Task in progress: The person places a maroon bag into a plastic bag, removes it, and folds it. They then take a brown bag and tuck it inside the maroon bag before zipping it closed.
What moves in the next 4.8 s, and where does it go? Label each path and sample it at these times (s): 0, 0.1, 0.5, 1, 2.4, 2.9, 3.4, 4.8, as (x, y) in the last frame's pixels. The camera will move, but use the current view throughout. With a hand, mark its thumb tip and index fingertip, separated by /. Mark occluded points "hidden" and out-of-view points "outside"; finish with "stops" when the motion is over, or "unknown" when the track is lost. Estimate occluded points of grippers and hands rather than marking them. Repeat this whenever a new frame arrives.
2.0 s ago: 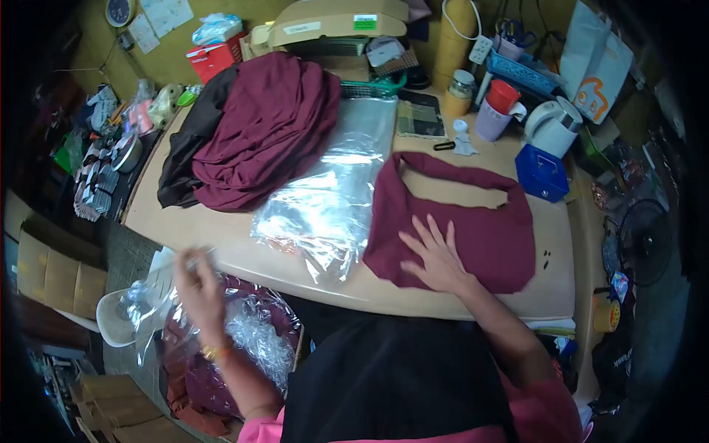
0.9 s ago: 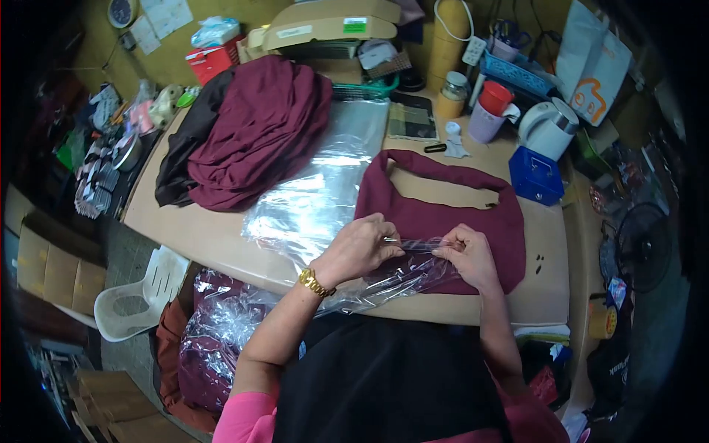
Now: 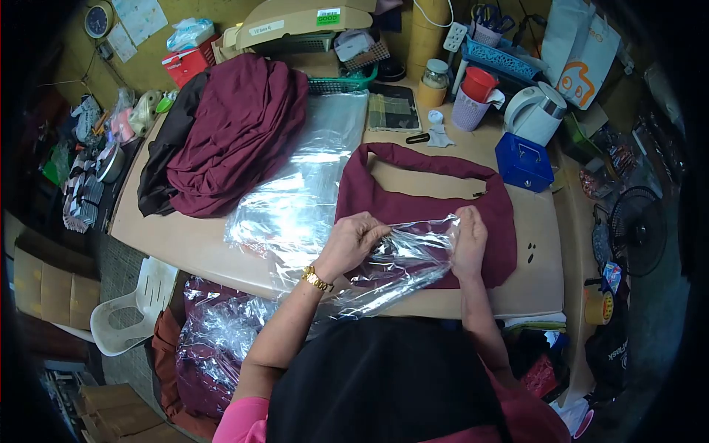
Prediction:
clear plastic bag: (388, 266) (380, 265) (407, 263) (429, 270) (395, 250) (404, 250) (342, 244) (387, 185)
left hand: (384, 223)/(381, 226) (373, 212)/(371, 221) (334, 232)/(335, 226) (372, 270)/(376, 271) (303, 209)/(319, 205) (317, 225)/(317, 227) (263, 189)/(271, 188) (270, 200)/(279, 187)
right hand: (452, 211)/(448, 218) (430, 246)/(430, 248) (516, 205)/(508, 215) (538, 191)/(529, 197) (513, 244)/(503, 255) (499, 203)/(490, 223) (450, 256)/(441, 258) (521, 214)/(516, 187)

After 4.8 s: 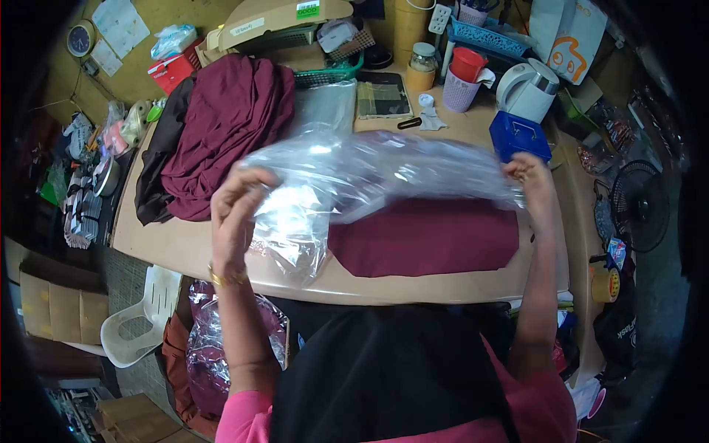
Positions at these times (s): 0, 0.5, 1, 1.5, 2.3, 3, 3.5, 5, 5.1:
maroon fabric shoulder bag: (424, 213) (438, 200) (431, 205) (441, 204) (460, 232) (403, 182) (422, 184) (390, 197) (389, 199)
clear plastic bag: (377, 172) (348, 141) (318, 133) (348, 121) (405, 175) (287, 180) (269, 171) (443, 203) (425, 200)
left hand: (259, 197)/(268, 183) (375, 211)/(361, 178) (335, 184)/(300, 156) (405, 194)/(383, 153) (399, 262)/(392, 207) (246, 232)/(246, 222) (228, 216)/(206, 182) (470, 305)/(528, 250) (463, 303)/(516, 246)
right hand: (519, 192)/(512, 166) (426, 250)/(439, 214) (433, 256)/(451, 222) (425, 259)/(444, 224) (466, 208)/(459, 200) (388, 182)/(379, 167) (432, 170)/(432, 154) (390, 161)/(388, 146) (383, 165)/(383, 139)

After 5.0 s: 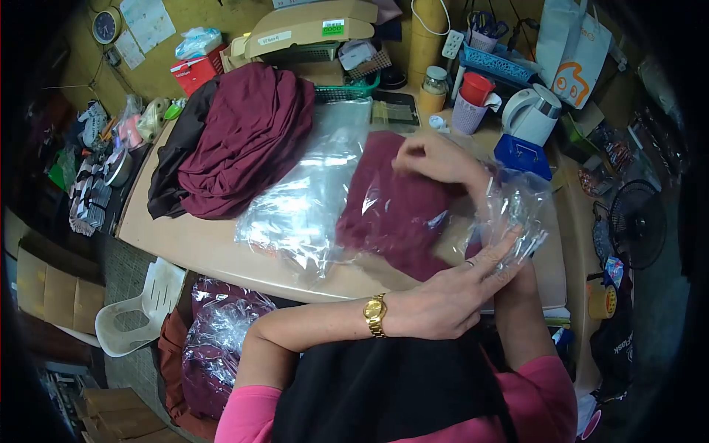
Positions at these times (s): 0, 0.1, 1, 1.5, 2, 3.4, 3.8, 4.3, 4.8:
maroon fabric shoulder bag: (401, 205) (400, 207) (427, 203) (439, 188) (388, 243) (418, 229) (431, 236) (432, 239) (422, 230)
clear plastic bag: (449, 210) (433, 208) (438, 214) (450, 204) (404, 238) (437, 236) (452, 240) (448, 243) (457, 233)
left hand: (471, 304)/(524, 250) (465, 302)/(513, 248) (418, 262)/(411, 261) (446, 292)/(445, 288) (343, 323)/(361, 315) (363, 196)/(344, 192) (375, 239)/(372, 241) (398, 228)/(386, 203) (528, 260)/(522, 256)
right hand: (403, 172)/(401, 159) (396, 176)/(397, 153) (369, 195)/(363, 182) (399, 126)/(396, 124) (377, 228)/(377, 196) (413, 193)/(429, 168) (422, 203)/(425, 173) (415, 210)/(416, 176) (398, 201)/(401, 166)

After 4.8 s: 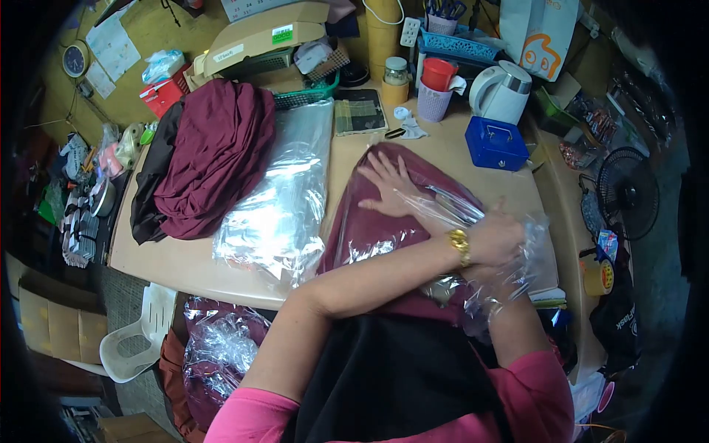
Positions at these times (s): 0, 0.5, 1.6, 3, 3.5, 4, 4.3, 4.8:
maroon fabric shoulder bag: (393, 227) (404, 215) (300, 202) (326, 222) (326, 222) (325, 224) (333, 234) (341, 236)
clear plastic bag: (427, 227) (421, 218) (327, 189) (352, 217) (361, 225) (360, 221) (363, 230) (364, 235)
left hand: (505, 247)/(499, 243) (345, 216)/(325, 216) (247, 242)/(251, 243) (436, 217)/(425, 183) (443, 246)/(428, 231) (470, 260)/(458, 250) (286, 154)/(268, 148) (313, 158)/(295, 141)
right hand: (364, 200)/(364, 165) (377, 190)/(379, 156) (429, 175)/(421, 175) (444, 180)/(440, 182) (444, 221)/(441, 225) (327, 207)/(331, 200) (321, 205)/(317, 175) (329, 206)/(323, 176)

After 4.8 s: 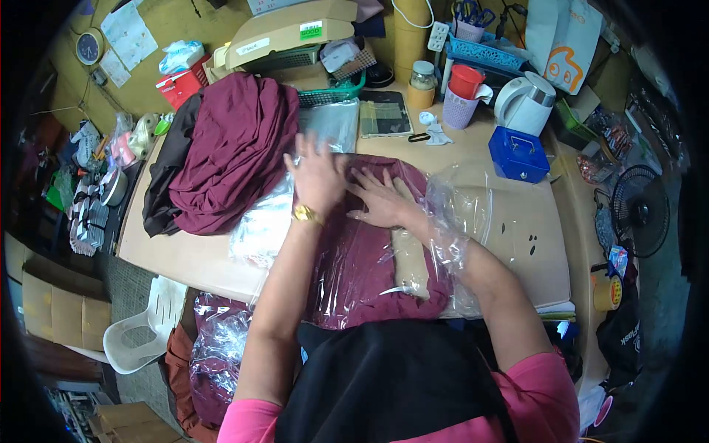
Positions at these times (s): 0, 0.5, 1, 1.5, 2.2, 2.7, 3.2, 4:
maroon fabric shoulder bag: (366, 241) (364, 243) (364, 243) (364, 243) (344, 170) (323, 232) (331, 240) (326, 236)
clear plastic bag: (390, 241) (400, 240) (400, 240) (393, 241) (391, 129) (359, 236) (358, 234) (351, 228)
left hand: (341, 160)/(323, 142) (357, 187)/(340, 164) unknown
right hand: (354, 210)/(349, 179) (480, 229)/(475, 229) (449, 230)/(452, 206) (485, 220)/(496, 212) unknown

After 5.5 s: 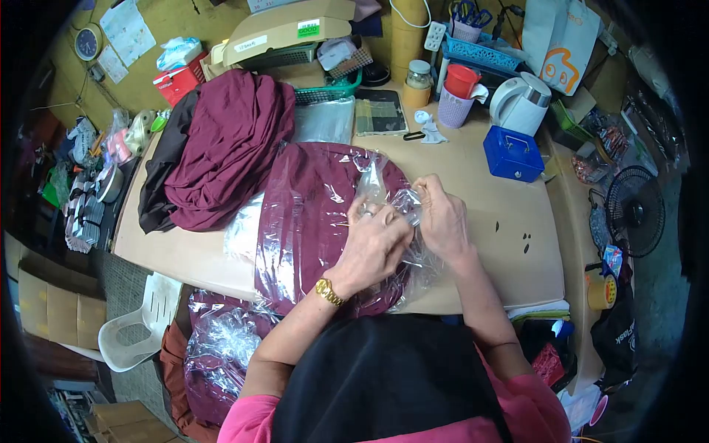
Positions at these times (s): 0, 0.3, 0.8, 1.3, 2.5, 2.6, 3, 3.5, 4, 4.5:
left hand: (401, 238)/(415, 211) (397, 224)/(404, 210) (403, 247)/(394, 244) (407, 234)/(399, 205) (402, 240)/(400, 234) (401, 239)/(400, 232) (409, 239)/(406, 231) (395, 230)/(389, 228) (402, 241)/(401, 235) (402, 245)/(398, 233)
right hand: (416, 189)/(419, 182) (402, 201)/(395, 193) (431, 193)/(436, 177) (400, 223)/(392, 222) (406, 232)/(415, 223) (404, 234)/(410, 223) (422, 229)/(414, 232) (421, 241)/(422, 227) (411, 228)/(414, 226) (419, 242)/(420, 245)

